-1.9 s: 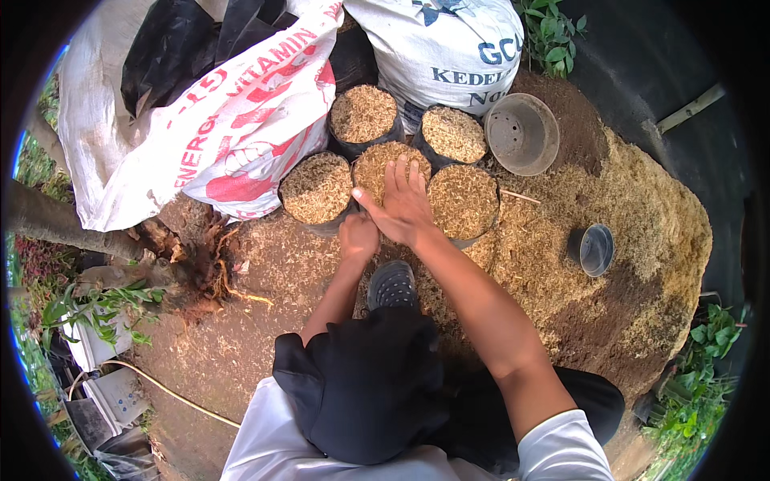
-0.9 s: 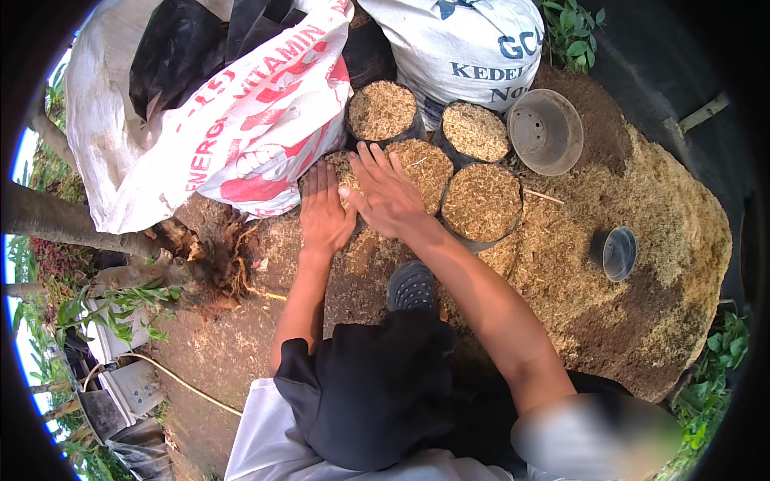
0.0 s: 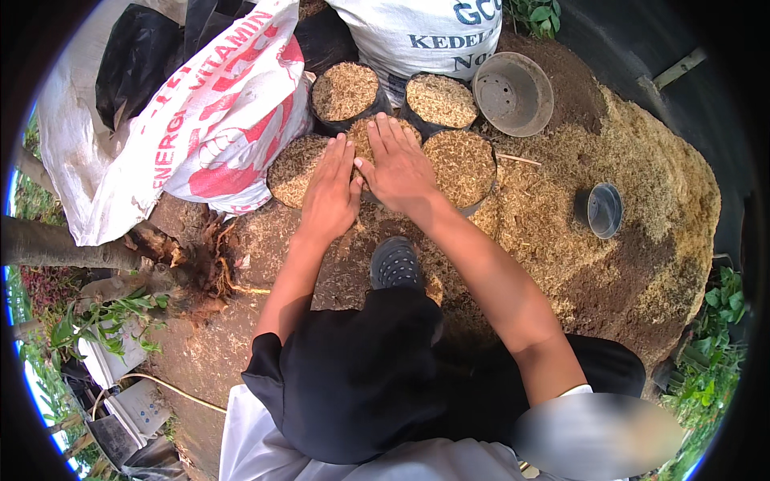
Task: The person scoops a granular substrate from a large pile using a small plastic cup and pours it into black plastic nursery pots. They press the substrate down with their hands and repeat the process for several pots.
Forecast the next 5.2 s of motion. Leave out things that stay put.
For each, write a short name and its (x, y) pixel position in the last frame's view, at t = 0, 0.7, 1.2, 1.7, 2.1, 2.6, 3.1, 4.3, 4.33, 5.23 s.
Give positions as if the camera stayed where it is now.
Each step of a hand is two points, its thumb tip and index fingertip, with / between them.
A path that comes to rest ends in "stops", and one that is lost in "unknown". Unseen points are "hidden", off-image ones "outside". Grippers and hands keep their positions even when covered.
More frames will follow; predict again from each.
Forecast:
small gray plastic cup: (602, 210) (602, 210) (602, 210) (602, 210) (602, 210) (619, 196) (603, 219) (618, 223) stops
black plastic nursery bag: (214, 22) (214, 22) (214, 22) (214, 22) (214, 22) (214, 22) (214, 22) (187, 28) (185, 30) (141, 40)
left hand: (356, 179)/(347, 142) (377, 156)/(378, 121) (407, 156)/(406, 121) (522, 225)/(549, 211) (510, 244)/(527, 227) (539, 236)/(545, 213) (534, 211)/(542, 191) (239, 115)/(233, 104) (234, 109)/(228, 97) (87, 72)/(90, 73)
right hand: (356, 162)/(373, 123) (384, 174)/(394, 141) (442, 192)/(444, 152) (600, 234)/(597, 228) (574, 258)/(575, 254) (617, 217)/(621, 205) (611, 223)/(625, 212) (210, 1)/outside outside (195, 17)/outside

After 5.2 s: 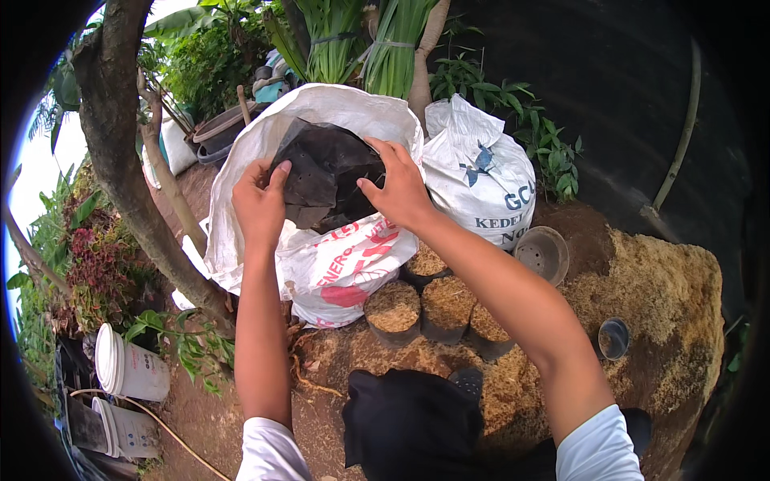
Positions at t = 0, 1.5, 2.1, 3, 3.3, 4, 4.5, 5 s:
black plastic nursery bag: (325, 171) (572, 351) (566, 345) (575, 314) (582, 283) (570, 274) stops
left hand: (286, 166)/(283, 167) (572, 331)/(566, 336) (540, 333)/(540, 313) (572, 283)/(580, 277) (545, 275)/(553, 260) (523, 274)/(526, 275) (557, 300)/(552, 279) (549, 305)/(546, 290)
right hand: (366, 178)/(369, 141) (578, 351)/(603, 318) (601, 346)/(606, 330) (622, 308)/(597, 313) (609, 291)/(611, 275) (599, 274)/(602, 245) (602, 266)/(609, 246) (612, 260)/(614, 247)

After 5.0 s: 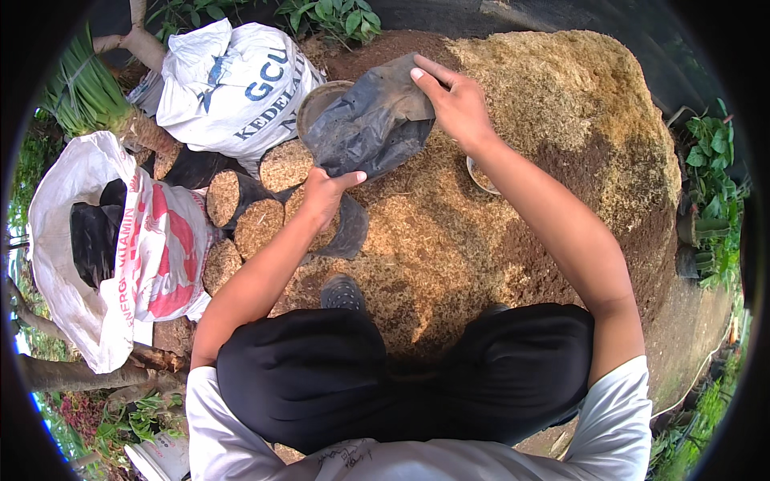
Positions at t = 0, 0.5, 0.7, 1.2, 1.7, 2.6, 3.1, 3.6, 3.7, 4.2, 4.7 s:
black plastic nursery bag: (371, 123) (390, 119) (399, 128) (426, 136) (438, 148) (434, 207) (436, 215) (421, 272) (421, 277) (425, 262) (425, 262)
left hand: (364, 172)/(356, 155) (339, 152)/(353, 148) (337, 157)/(356, 150) (372, 185)/(376, 173) (374, 148)/(368, 158) (435, 267)/(447, 266) (397, 267)/(421, 255) (374, 290)/(388, 289) (375, 288)/(391, 287) (404, 270)/(411, 253) (493, 189)/(460, 183)
right hand: (420, 75)/(422, 57) (442, 72)/(442, 56) (449, 85)/(447, 73) (490, 100)/(494, 98) (505, 146)/(505, 139) (455, 220)/(459, 177) (484, 192)/(472, 171) (464, 252)/(455, 248) (464, 264)/(457, 255) (525, 217)/(534, 198) (524, 187)/(553, 170)

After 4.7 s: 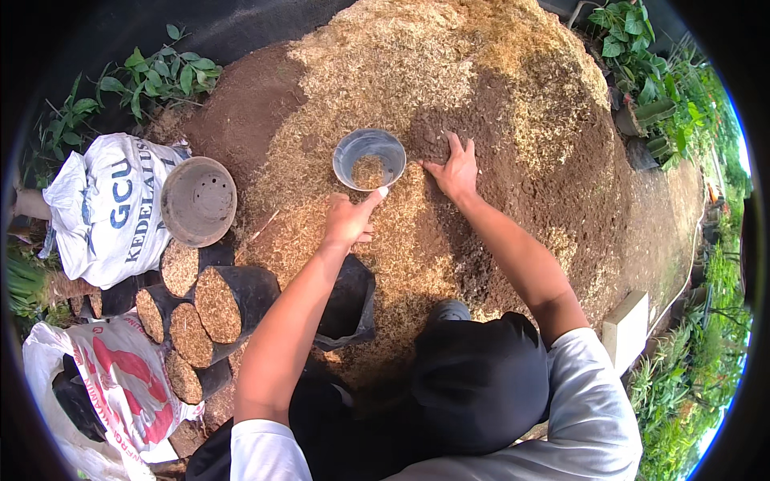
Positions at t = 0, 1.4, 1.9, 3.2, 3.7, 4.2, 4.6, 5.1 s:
small gray plastic cup: (369, 161) (434, 142) (391, 191) stops
left hand: (382, 192)/(350, 196) (333, 204)/(298, 182) (326, 177)/(317, 169) (322, 172)/(318, 154) (325, 196)/(308, 194) (324, 196)/(308, 189) (335, 194)/(313, 194) (313, 149)/(290, 139)
right hand: (423, 165)/(450, 132) (403, 197)/(429, 163) (345, 201)/(340, 155) (344, 197)/(331, 159) (355, 219)/(386, 175) (370, 217)/(366, 179) (342, 217)/(370, 176) (353, 162)/(373, 125)

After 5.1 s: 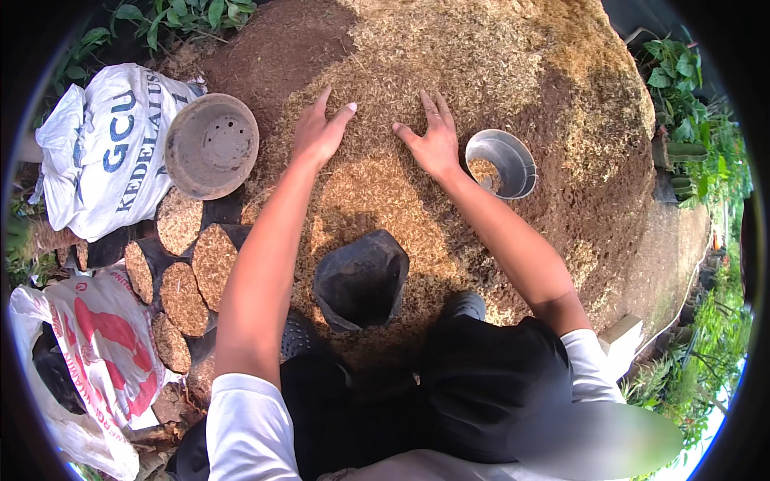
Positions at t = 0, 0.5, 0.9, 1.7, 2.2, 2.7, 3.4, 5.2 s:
small gray plastic cup: (500, 165) (500, 165) (500, 165) (500, 165) (500, 165) (501, 226) (489, 177) (426, 175)
left hand: (354, 106)/(326, 91) (356, 139)/(356, 133) (356, 147)/(338, 148) (361, 150)/(355, 152) (358, 150)/(351, 135) (373, 167)/(363, 170) (349, 186)/(319, 152) (355, 192)/(347, 170)
right hand: (396, 128)/(423, 93) (407, 185)/(409, 156) (400, 163)/(411, 143) (394, 166)/(406, 151) (407, 162)/(405, 143) (500, 188)/(516, 153) (505, 161)/(511, 125) (442, 161)/(442, 140)

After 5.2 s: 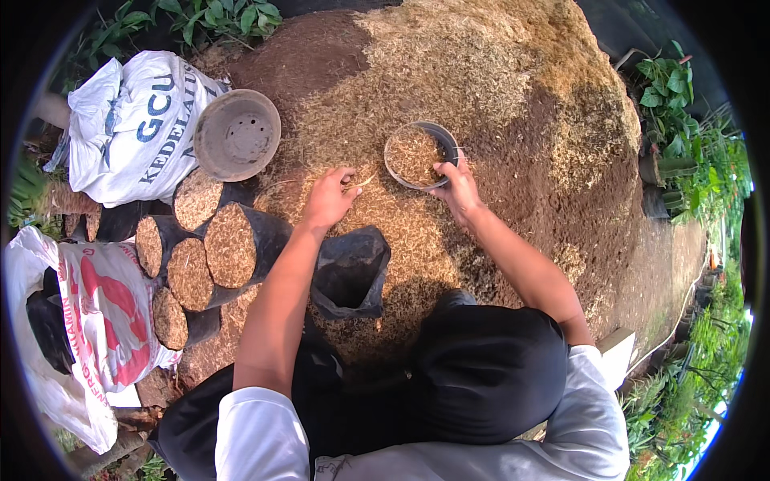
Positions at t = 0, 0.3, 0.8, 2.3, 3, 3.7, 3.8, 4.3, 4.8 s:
small gray plastic cup: (421, 156) (424, 150) (414, 185) (369, 258) (373, 255) (395, 213) (414, 200) (477, 109) (452, 142)
black plastic nursery bag: (350, 273) (350, 273) (376, 268) (359, 307) (354, 305) (345, 284) (341, 286) (360, 289) (360, 289)
left hand: (359, 188)/(354, 169) (365, 200)/(351, 184) (340, 245)/(330, 242) (324, 269)/(329, 253) (325, 283)/(331, 260) (320, 298)/(310, 273) (323, 288)/(308, 260) (397, 208)/(389, 189) (377, 193)/(386, 167)
right hand: (438, 161)/(440, 145) (441, 155)/(432, 151) (437, 186)/(435, 162) (395, 299)/(368, 271) (400, 294)/(372, 270) (408, 246)/(411, 191) (422, 223)/(437, 170) (484, 122)/(505, 80) (459, 148)/(480, 117)

